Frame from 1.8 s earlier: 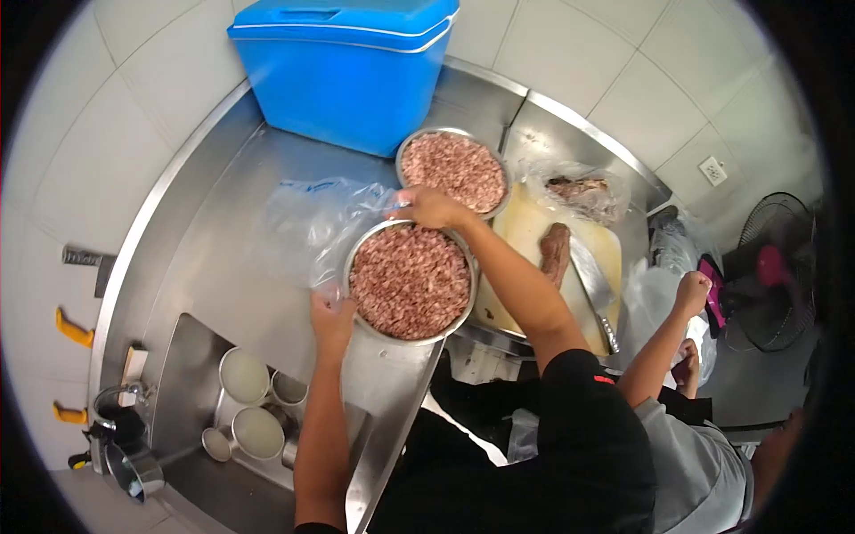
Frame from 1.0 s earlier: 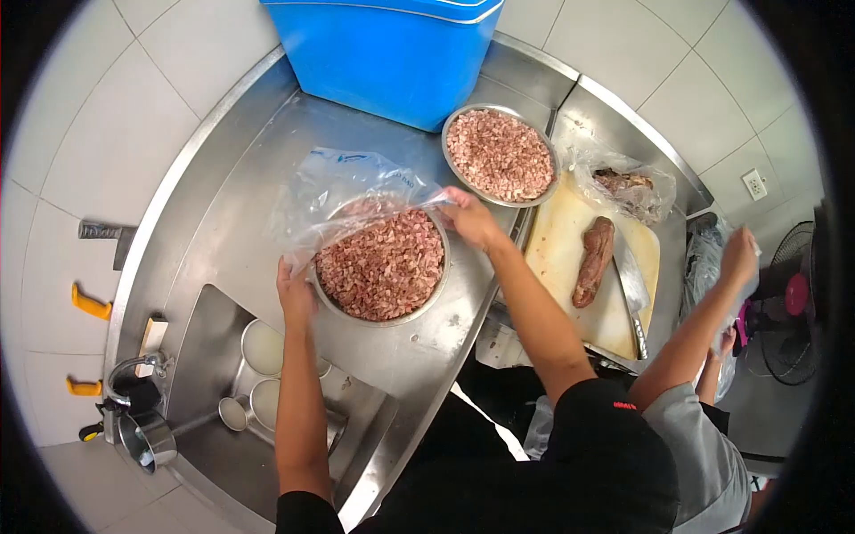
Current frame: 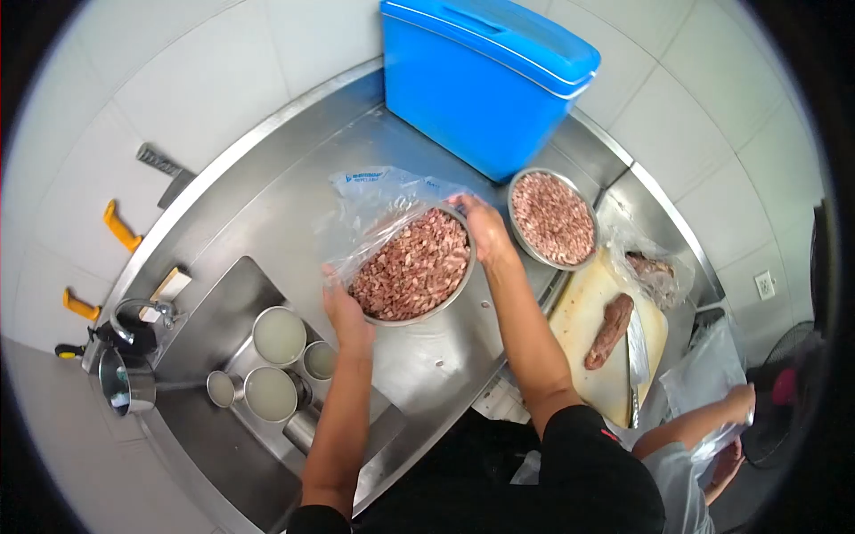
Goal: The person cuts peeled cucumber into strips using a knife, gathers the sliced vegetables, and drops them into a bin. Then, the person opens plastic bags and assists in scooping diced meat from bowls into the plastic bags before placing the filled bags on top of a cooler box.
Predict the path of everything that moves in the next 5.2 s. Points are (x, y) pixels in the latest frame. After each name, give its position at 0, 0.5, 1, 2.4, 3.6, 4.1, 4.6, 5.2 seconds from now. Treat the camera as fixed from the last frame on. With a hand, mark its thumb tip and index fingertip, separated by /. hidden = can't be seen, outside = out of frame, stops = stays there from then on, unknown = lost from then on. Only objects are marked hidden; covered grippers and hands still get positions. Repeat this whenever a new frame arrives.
steel colander bowl: (412, 264) (331, 183) (296, 169) (350, 168) (435, 167) (402, 166) (380, 162) (478, 259)
clear plastic bag: (377, 210) (275, 184) (255, 198) (294, 207) (292, 220) (294, 220) (287, 228) (292, 224)
left hand: (326, 268)/(344, 259) (260, 226)/(295, 209) (238, 220)/(271, 204) (270, 218)/(309, 204) (276, 232)/(309, 219) (324, 252)/(325, 236) (324, 261)/(322, 250) (320, 265)/(321, 248)
right hand: (462, 196)/(450, 201) (334, 116)/(331, 125) (294, 119)/(303, 120) (339, 110)/(339, 113) (478, 125)/(476, 120) (442, 118)/(447, 114) (413, 117)/(420, 112) (518, 275)/(528, 265)

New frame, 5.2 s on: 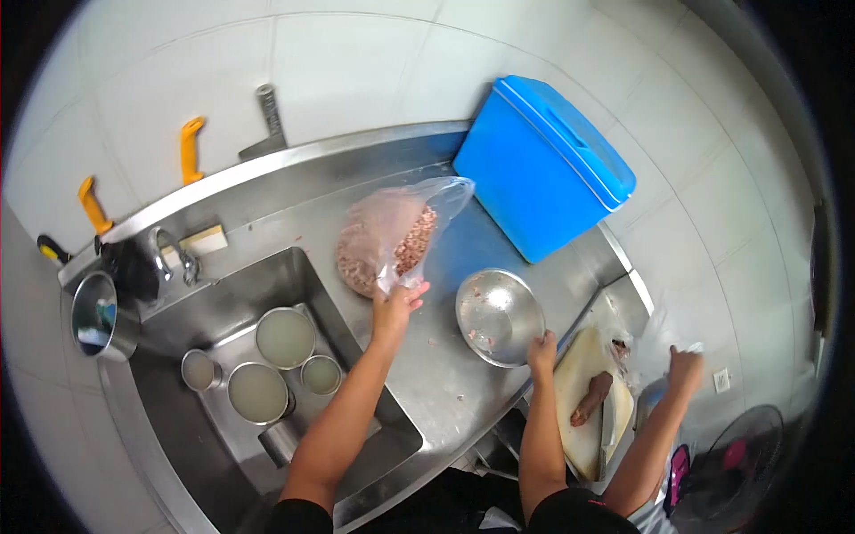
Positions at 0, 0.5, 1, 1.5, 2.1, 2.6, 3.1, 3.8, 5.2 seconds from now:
clear plastic bag: (391, 236) (381, 233) (366, 239) (361, 235) (362, 237) (432, 220) (429, 238) (460, 213) hidden
left hand: (410, 281)/(405, 267) (432, 289)/(427, 279) (438, 290)/(435, 283) (426, 287)/(427, 284) (425, 307)/(424, 290) (396, 286)/(394, 278) (391, 278)/(394, 280) (392, 128)/(393, 118) unknown
right hand: (537, 336)/(545, 330) (299, 254)/(300, 241) (306, 248)/(303, 235) (295, 238)/(297, 234) (246, 224)/(247, 226) (380, 209)/(381, 205) (503, 294)/(499, 292) (506, 115)/(508, 129) unknown

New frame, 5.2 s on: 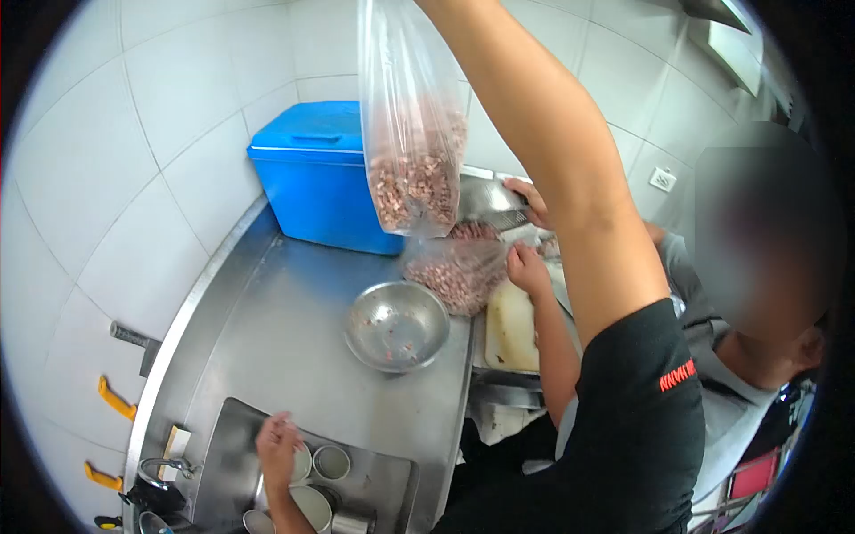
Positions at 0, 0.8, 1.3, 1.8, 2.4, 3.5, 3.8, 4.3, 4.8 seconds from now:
clear plastic bag: hidden hidden (348, 95) (361, 84) hidden (375, 107) (375, 107) hidden hidden

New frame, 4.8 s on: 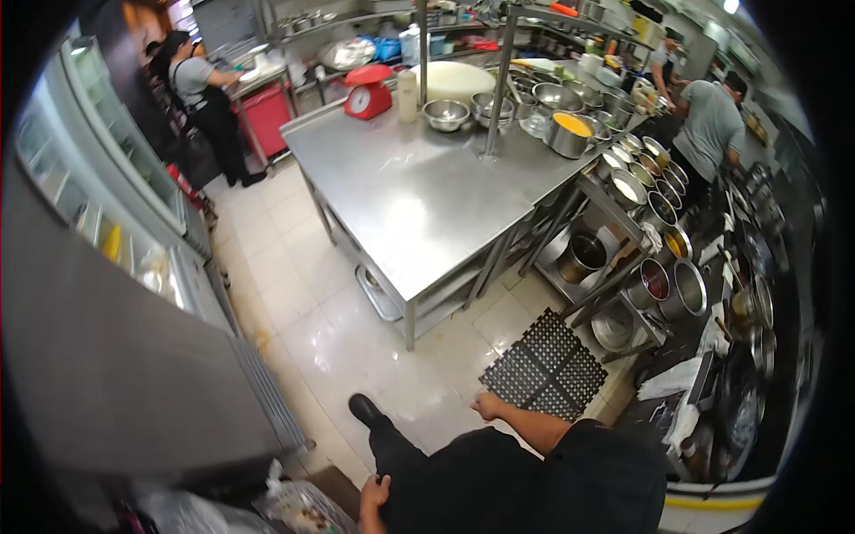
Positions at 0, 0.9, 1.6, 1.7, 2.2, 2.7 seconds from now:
left hand: (388, 475)/(378, 476) (260, 293)/(263, 300) (223, 199)/(231, 212) (239, 164)/(246, 179) (285, 82)/(298, 86) (328, 49)/(341, 53)
right hand: (466, 406)/(479, 409) (337, 319)/(354, 336) (243, 181)/(247, 181) (240, 154)/(244, 156) (277, 85)/(284, 78) (353, 136)/(355, 136)

